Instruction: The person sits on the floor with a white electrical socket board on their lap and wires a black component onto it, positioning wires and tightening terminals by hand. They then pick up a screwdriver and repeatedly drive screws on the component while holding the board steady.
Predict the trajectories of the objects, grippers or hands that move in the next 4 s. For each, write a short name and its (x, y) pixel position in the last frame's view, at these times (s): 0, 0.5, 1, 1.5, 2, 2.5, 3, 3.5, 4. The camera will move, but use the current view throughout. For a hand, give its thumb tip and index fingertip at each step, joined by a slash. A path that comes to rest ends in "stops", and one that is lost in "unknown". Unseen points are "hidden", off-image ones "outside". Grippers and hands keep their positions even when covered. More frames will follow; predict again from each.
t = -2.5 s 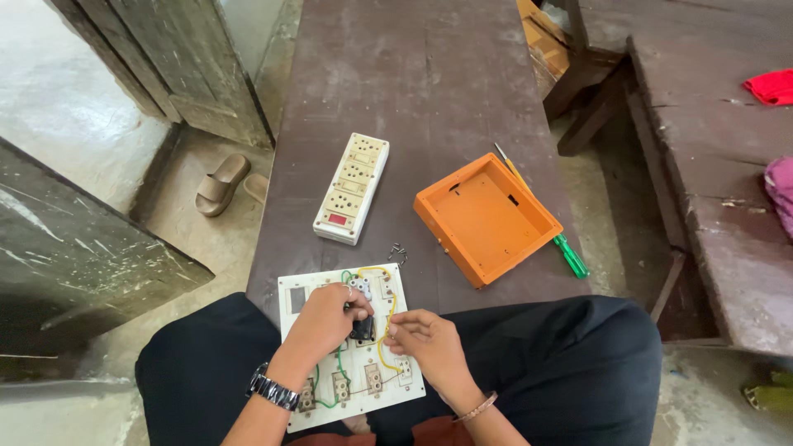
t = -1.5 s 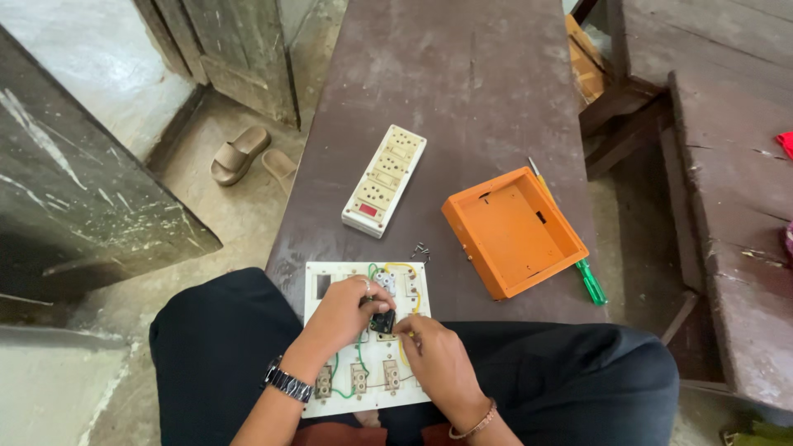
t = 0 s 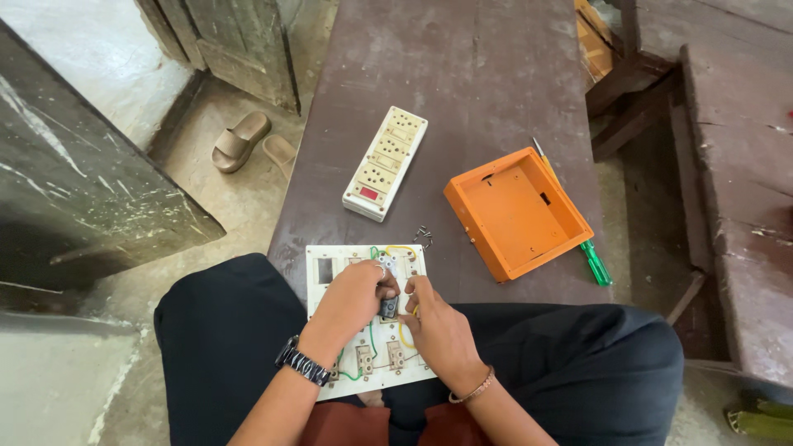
left hand: (380, 285)/(389, 287) (385, 288)/(387, 293) (379, 296)/(386, 295) (387, 290)/(385, 288) (382, 293)/(387, 297) stops

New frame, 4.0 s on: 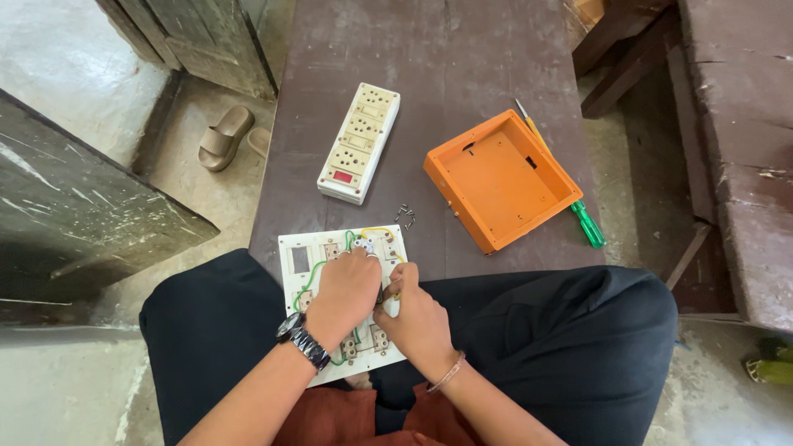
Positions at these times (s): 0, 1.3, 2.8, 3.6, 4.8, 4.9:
left hand: (366, 282)/(366, 278) (364, 285)/(363, 278) (360, 287)/(370, 281) (363, 286)/(373, 273) (356, 307)/(356, 288) (355, 307)/(355, 289)
right hand: (379, 312)/(397, 278) (379, 308)/(401, 270) (379, 305)/(382, 287) stops

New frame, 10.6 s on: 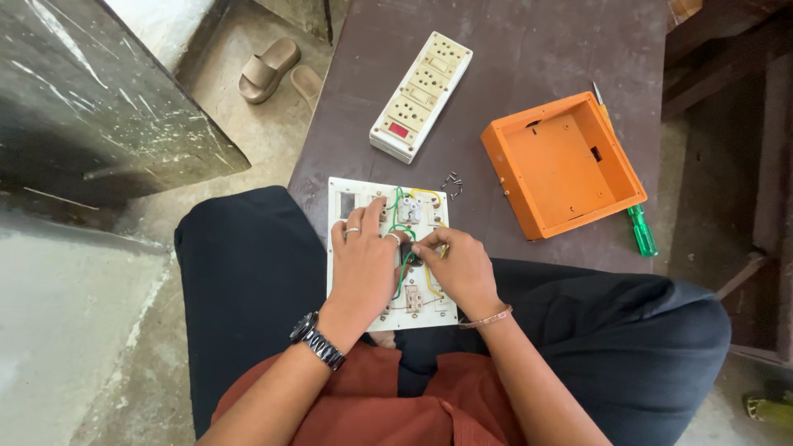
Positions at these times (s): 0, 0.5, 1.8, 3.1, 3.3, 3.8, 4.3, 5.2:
small metal screw: hidden hidden hidden hidden hidden (432, 220) (424, 237) (423, 240)
left hand: (401, 262)/(404, 237) (404, 268)/(404, 240) (405, 269)/(410, 235) (406, 273)/(412, 238) (409, 269)/(415, 235) stops
right hand: (415, 248)/(424, 247) (451, 237)/(454, 227) (428, 245)/(447, 229) (457, 201)/(459, 198) (465, 187)/(471, 185) (435, 231)/(435, 223) (431, 243)/(431, 233) (428, 244)/(431, 239)

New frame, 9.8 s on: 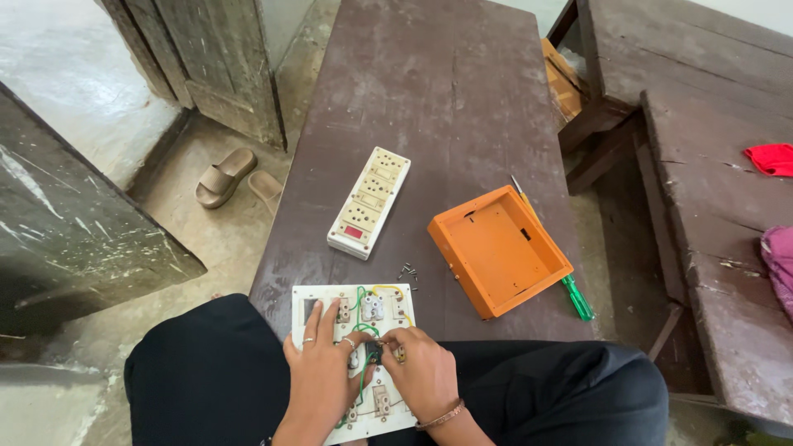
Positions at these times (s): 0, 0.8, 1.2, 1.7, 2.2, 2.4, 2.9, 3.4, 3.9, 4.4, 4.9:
small metal screw: hidden hidden hidden (407, 307) (377, 334) (379, 333) (379, 332) (379, 332) (380, 334) (379, 340) (379, 340)
right hand: (383, 349)/(388, 340) (432, 324)/(433, 318) (433, 320)/(431, 315) (413, 312)/(416, 307) (378, 334)/(382, 331) (378, 333)/(382, 330) (380, 333)/(383, 330) (381, 331)/(384, 331) (382, 338)/(385, 331) stops

